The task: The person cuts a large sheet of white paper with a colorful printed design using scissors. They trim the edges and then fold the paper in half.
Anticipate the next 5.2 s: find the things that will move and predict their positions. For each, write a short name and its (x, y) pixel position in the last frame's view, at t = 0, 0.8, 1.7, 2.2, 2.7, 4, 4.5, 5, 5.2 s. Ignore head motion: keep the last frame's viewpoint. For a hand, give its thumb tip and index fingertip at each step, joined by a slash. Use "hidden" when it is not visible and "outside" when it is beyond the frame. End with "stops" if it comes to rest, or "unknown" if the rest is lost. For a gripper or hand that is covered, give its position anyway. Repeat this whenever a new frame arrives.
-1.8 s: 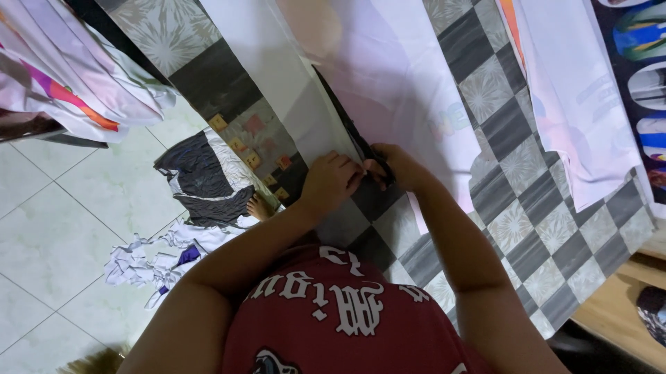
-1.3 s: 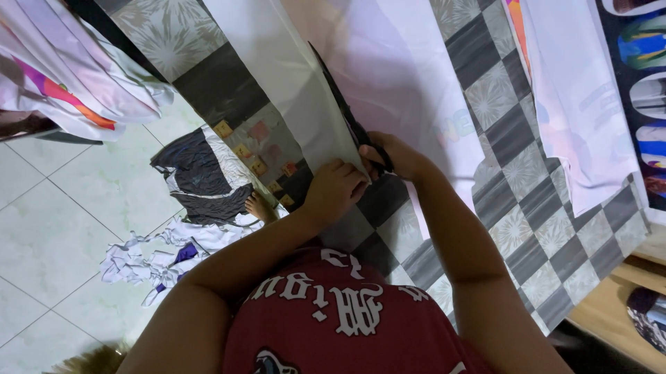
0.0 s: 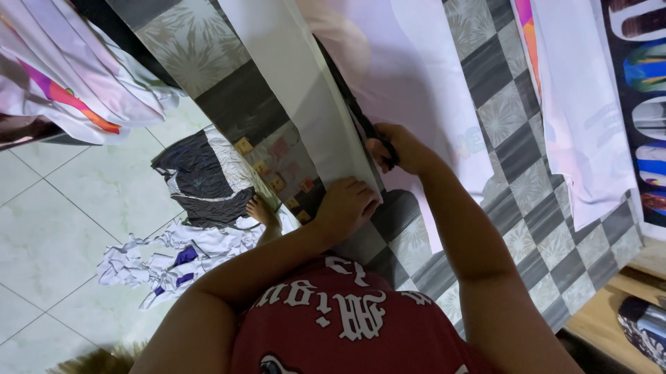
black scissors: (363, 119) (342, 81) (319, 40) (312, 31) (399, 201) (518, 303) stops
white offcut strip: (302, 91) (298, 86) (292, 80) (291, 82) (256, 227) hidden hidden hidden hidden
pale pink sheet with small cartoon print: (401, 88) (401, 88) (401, 88) (401, 88) (401, 88) (421, 111) (475, 147) stops
pale lilac sheet with printed lettering: (583, 99) (583, 99) (583, 99) (583, 99) (583, 99) (583, 99) (583, 99) (595, 90) (580, 97)
stack of sheets with pink and orange print: (557, 99) (557, 99) (557, 99) (557, 99) (557, 99) (557, 99) (557, 99) (576, 103) (566, 111)
left hand: (380, 201)/(374, 199) (378, 202)/(367, 202) (375, 201)/(362, 205) (359, 208)/(357, 219) (225, 306)/(227, 288) (390, 36)/outside (516, 31)/(546, 16) (520, 24)/(539, 28) (503, 40)/(521, 40)
right hand: (363, 140)/(374, 149) (341, 103)/(356, 120) (317, 57)/(337, 81) (309, 53)/(327, 64) (404, 236)/(409, 207) (458, 195)/(488, 198) (540, 206)/(554, 204) (579, 172)/(580, 169) (564, 185)/(567, 181)

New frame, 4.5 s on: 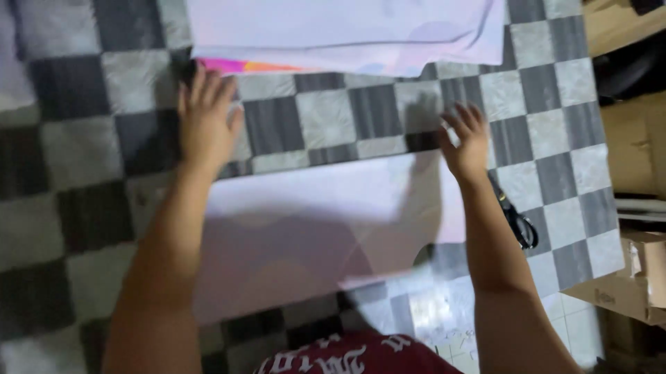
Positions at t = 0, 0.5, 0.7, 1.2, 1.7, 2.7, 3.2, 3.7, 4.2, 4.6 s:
pale lilac sheet with printed lettering: (349, 26) (344, 24) (343, 44) (339, 60) (339, 59) (333, 255) (320, 231) (317, 221) stops
stack of sheets with pink and orange print: (343, 54) (347, 55) (348, 76) (336, 94) stops
left hand: (240, 112)/(235, 83) (239, 89)/(249, 74) (246, 117)/(254, 98) (210, 24)/(213, 7) (208, 31)/(206, 24) (36, 291)/(16, 292) (154, 217)/(155, 214) (165, 192)/(163, 191) (160, 191)/(159, 188) (161, 190)/(158, 188)
right hand: (438, 129)/(443, 117) (425, 70)/(423, 66) (431, 91)/(429, 86) (449, 10)/outside (456, 4)/outside unknown

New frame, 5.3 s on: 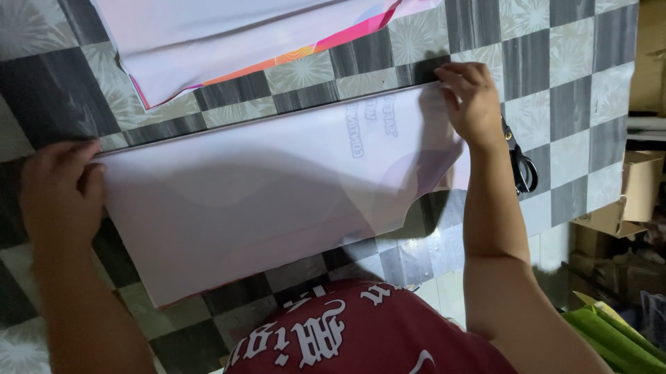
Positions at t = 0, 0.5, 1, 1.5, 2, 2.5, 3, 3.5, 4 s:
pale pink sheet with small cartoon print: (302, 112) (294, 124) (283, 142) (261, 193) (252, 194) (267, 182) (271, 204) (390, 163) hidden
pale lilac sheet with printed lettering: (286, 187) (299, 184) hidden hidden hidden hidden hidden (316, 261) (375, 170)
left hand: (96, 169)/(95, 143) (74, 173)/(82, 169) (19, 306)/(12, 299) (123, 347)/(128, 337) (121, 365)/(122, 354) (108, 365)/(105, 362) (60, 318)/(60, 308) (330, 168)/(290, 140) (456, 129)/(451, 98)
right hand: (446, 88)/(439, 70) (454, 77)/(454, 73) (605, 223)/(551, 172) (443, 229)/(425, 219) (420, 199)/(416, 176) (175, 369)/(141, 341) outside (386, 280)/(387, 275) (460, 202)/(488, 179)

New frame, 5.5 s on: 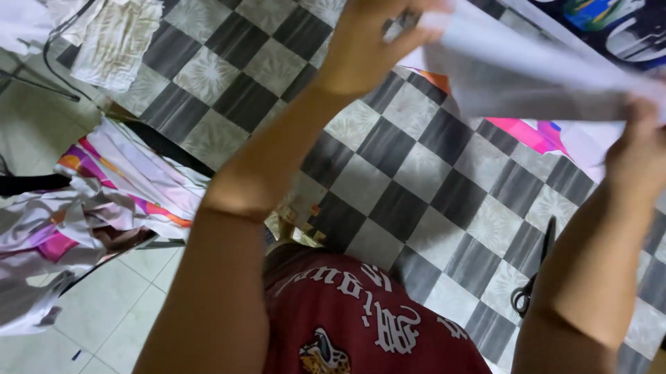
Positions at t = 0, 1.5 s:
pale lilac sheet with printed lettering: (536, 73) (384, 145)
left hand: (437, 26)/(443, 9) (348, 139)/(341, 130)
right hand: (631, 113)/(631, 96) (370, 179)/(362, 187)

